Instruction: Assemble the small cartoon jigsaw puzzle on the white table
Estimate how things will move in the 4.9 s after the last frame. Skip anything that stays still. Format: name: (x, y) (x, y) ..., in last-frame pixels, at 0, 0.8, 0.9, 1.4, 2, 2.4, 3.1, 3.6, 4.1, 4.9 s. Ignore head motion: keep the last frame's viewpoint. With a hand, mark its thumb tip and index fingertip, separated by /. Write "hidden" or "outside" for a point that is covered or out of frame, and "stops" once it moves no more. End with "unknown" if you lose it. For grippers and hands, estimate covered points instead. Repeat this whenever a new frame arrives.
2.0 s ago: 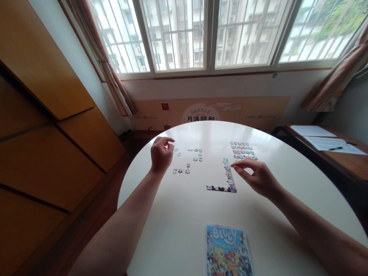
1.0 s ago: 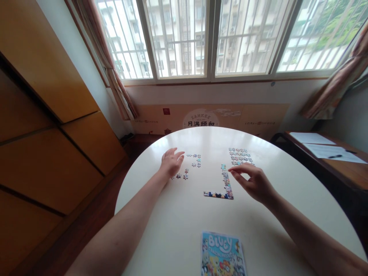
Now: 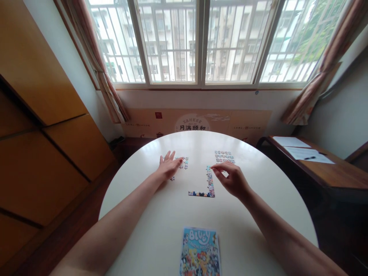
small blue and white jigsaw piece: (182, 159) (172, 163) (173, 167) (171, 169) (184, 169) (192, 185) (192, 190) stops
left hand: (182, 159)/(183, 158) (171, 163)/(173, 164) (172, 167)/(174, 167) (169, 169)/(171, 169) (184, 171)/(187, 167) (193, 187)/(192, 186) (193, 190)/(192, 190) stops
right hand: (215, 170)/(211, 171) (215, 172)/(212, 173) (214, 173)/(211, 175) (213, 175)/(210, 176) (203, 194)/(198, 196) (202, 200)/(196, 201) stops

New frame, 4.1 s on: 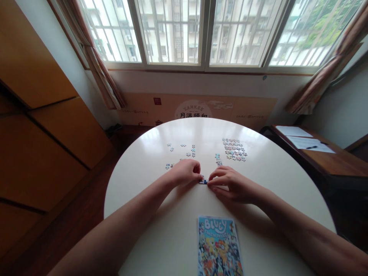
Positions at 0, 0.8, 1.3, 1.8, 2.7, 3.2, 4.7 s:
left hand: (203, 179)/(198, 177) (204, 179)/(200, 178) (198, 163)/(194, 168) (172, 136)/(167, 149) (165, 142)/(168, 146) (155, 139)/(159, 141) (150, 142)/(155, 141)
right hand: (215, 189)/(208, 191) (216, 189)/(209, 191) (220, 174)/(213, 172) (232, 158)/(225, 157) (233, 160)/(227, 157) (259, 143)/(256, 137) (293, 157)/(290, 154)

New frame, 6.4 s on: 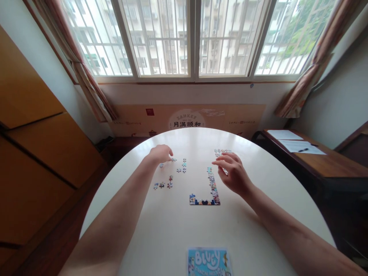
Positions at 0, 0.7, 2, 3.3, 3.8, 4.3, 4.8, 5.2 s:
light blue jigsaw edge piece: (174, 159) (175, 160) (207, 168) stops
left hand: (172, 161)/(172, 158) (172, 162)/(174, 161) (203, 167)/(206, 167) (204, 166)/(204, 167) (172, 136)/(172, 137) (157, 157)/(158, 156) (162, 162)/(158, 158) (163, 163)/(163, 161)

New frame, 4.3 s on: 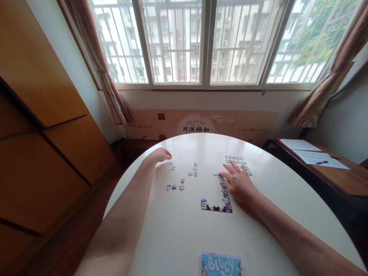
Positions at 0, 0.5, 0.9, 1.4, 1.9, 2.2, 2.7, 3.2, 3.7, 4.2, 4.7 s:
light blue jigsaw edge piece: (171, 163) (172, 164) (173, 164) (203, 163) (209, 165) (209, 164) (211, 168) (210, 168) (214, 172) stops
left hand: (170, 160)/(170, 158) (174, 164)/(169, 160) (175, 166)/(175, 163) (202, 164)/(205, 157) (209, 166)/(210, 164) (208, 165)/(212, 164) (212, 169)/(213, 167) (208, 168)/(211, 167) (211, 171)/(212, 171) (211, 170)/(212, 172) (194, 146)/(194, 147)
right hand: (227, 180)/(219, 176) (230, 178)/(222, 172) (231, 179)/(221, 174) (230, 178)/(221, 174) (229, 177)/(220, 173) (227, 178)/(218, 174) (227, 178)/(218, 173) (226, 178)/(216, 174) (224, 179)/(216, 177) (224, 179)/(216, 177) (239, 170)/(229, 162)

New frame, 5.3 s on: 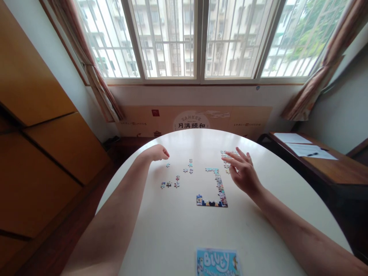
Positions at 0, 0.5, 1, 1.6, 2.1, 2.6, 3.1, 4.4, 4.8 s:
light blue jigsaw edge piece: (168, 166) (168, 165) (169, 166) (184, 159) (205, 167) stops
left hand: (167, 159)/(168, 158) (170, 166)/(165, 164) (170, 168)/(167, 166) (184, 160)/(183, 160) (203, 167)/(205, 167) (201, 166)/(203, 167) (203, 169)/(203, 168) (193, 154)/(194, 155) (186, 159)/(188, 159)
right hand: (233, 166)/(222, 161) (230, 168)/(220, 164) (230, 169)/(219, 166) (221, 172)/(213, 167) (215, 173)/(212, 170) (215, 174)/(211, 170) (214, 174)/(211, 169) stops

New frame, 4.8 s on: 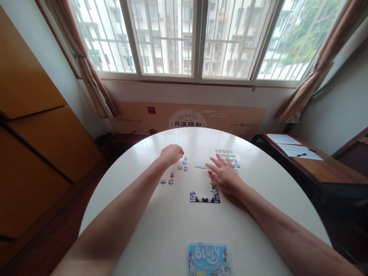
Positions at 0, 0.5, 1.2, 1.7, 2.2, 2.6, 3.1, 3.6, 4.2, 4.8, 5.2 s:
light blue jigsaw corner piece: (186, 159) (185, 158) (190, 157) (192, 161) (191, 162) (192, 164) stops
left hand: (181, 157)/(183, 157) (184, 164)/(184, 163) (188, 158)/(190, 157) (190, 162)/(191, 161) (191, 163)/(193, 162) (189, 165)/(193, 164) (191, 167)/(194, 166) (191, 167)/(193, 166) (191, 167)/(194, 166) (189, 160)/(193, 161) (187, 163)/(195, 168)
right hand: (209, 172)/(205, 165) (210, 171)/(205, 166) (211, 171)/(206, 168) (210, 171)/(206, 169) (210, 171)/(205, 169) (210, 171)/(205, 169) (210, 172)/(205, 170) (209, 171)/(204, 170) (213, 167)/(208, 164) (220, 168)/(211, 165) (216, 170)/(210, 169)

